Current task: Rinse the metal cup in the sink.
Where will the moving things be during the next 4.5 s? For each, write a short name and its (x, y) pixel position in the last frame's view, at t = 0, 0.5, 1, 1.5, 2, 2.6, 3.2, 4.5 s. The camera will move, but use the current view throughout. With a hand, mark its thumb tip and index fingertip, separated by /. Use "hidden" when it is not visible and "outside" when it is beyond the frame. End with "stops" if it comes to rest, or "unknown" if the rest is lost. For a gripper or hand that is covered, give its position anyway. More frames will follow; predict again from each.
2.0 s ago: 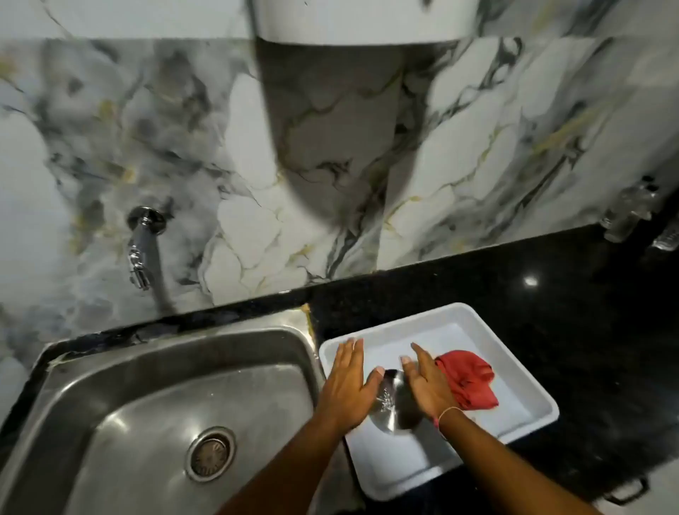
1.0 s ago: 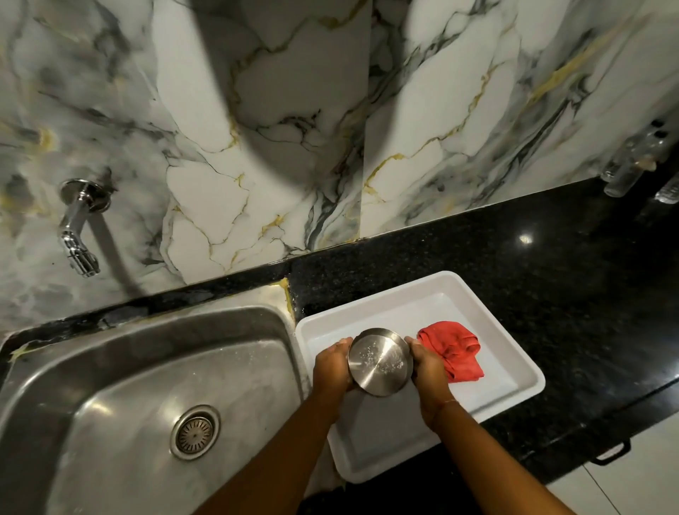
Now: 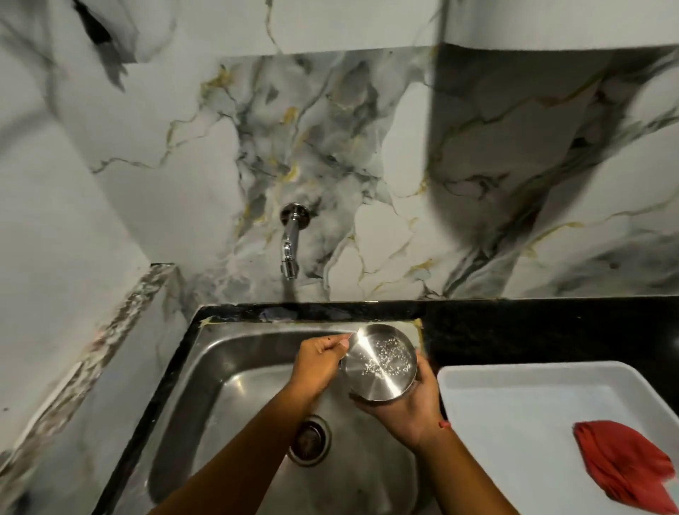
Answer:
round metal cup: (379, 363) (317, 330) (299, 307) (295, 308) (296, 307) (298, 308) (298, 315) (320, 393)
left hand: (347, 345)/(355, 339) (293, 271)/(278, 269) (295, 256)/(288, 268) (296, 260)/(291, 261) (296, 262)/(290, 261) (296, 261)/(291, 262) (299, 259)/(288, 261) (307, 246)/(293, 218)
right hand: (388, 347)/(375, 351) (342, 309)/(306, 320) (318, 291)/(287, 299) (316, 291)/(287, 300) (316, 289)/(288, 300) (317, 291)/(289, 302) (315, 295)/(285, 310) (304, 414)/(315, 375)

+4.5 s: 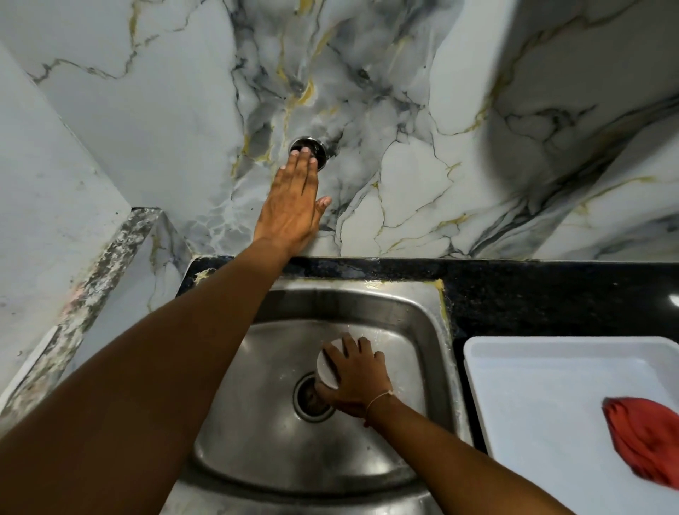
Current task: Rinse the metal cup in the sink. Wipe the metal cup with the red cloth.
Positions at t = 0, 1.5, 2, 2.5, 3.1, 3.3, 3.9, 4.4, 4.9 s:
round metal cup: (337, 365) hidden (510, 464) (486, 459) (460, 471) (462, 467) (474, 476) (482, 496) (476, 497)
red cloth: (645, 437) (671, 449) (678, 459) (603, 502) outside (501, 495) outside outside outside
right hand: (319, 386)/(329, 343) (662, 426)/(662, 397) (641, 436)/(662, 427) (550, 467)/(554, 461) outside/(447, 509) (498, 506)/(461, 474) (496, 511)/(483, 494) (521, 465)/(504, 451) outside

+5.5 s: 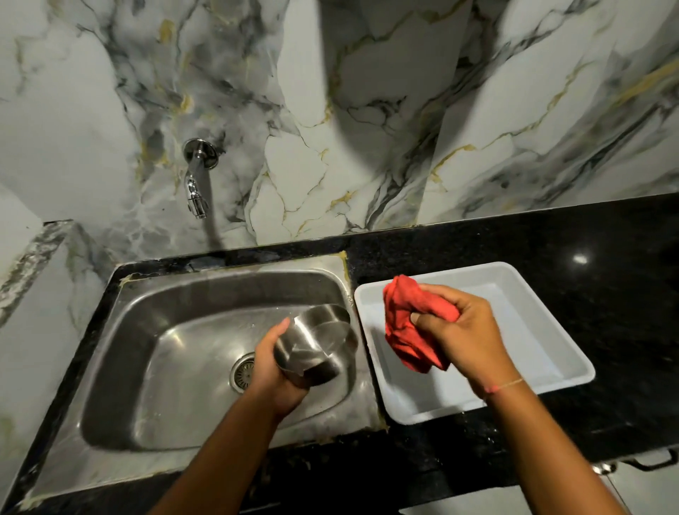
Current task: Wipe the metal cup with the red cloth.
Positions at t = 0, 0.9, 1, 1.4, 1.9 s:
round metal cup: (315, 343) (324, 314) (327, 319) (331, 305) (421, 328)
red cloth: (413, 323) (369, 326) (380, 316) (361, 353) (499, 344)
left hand: (293, 317)/(316, 318) (293, 300)/(312, 303) (291, 301)/(309, 305) (293, 302)/(310, 302) (391, 322)/(403, 325)
right hand: (417, 318)/(408, 294) (362, 340)/(370, 312) (379, 319)/(381, 296) (351, 353)/(370, 321) (494, 334)/(487, 318)

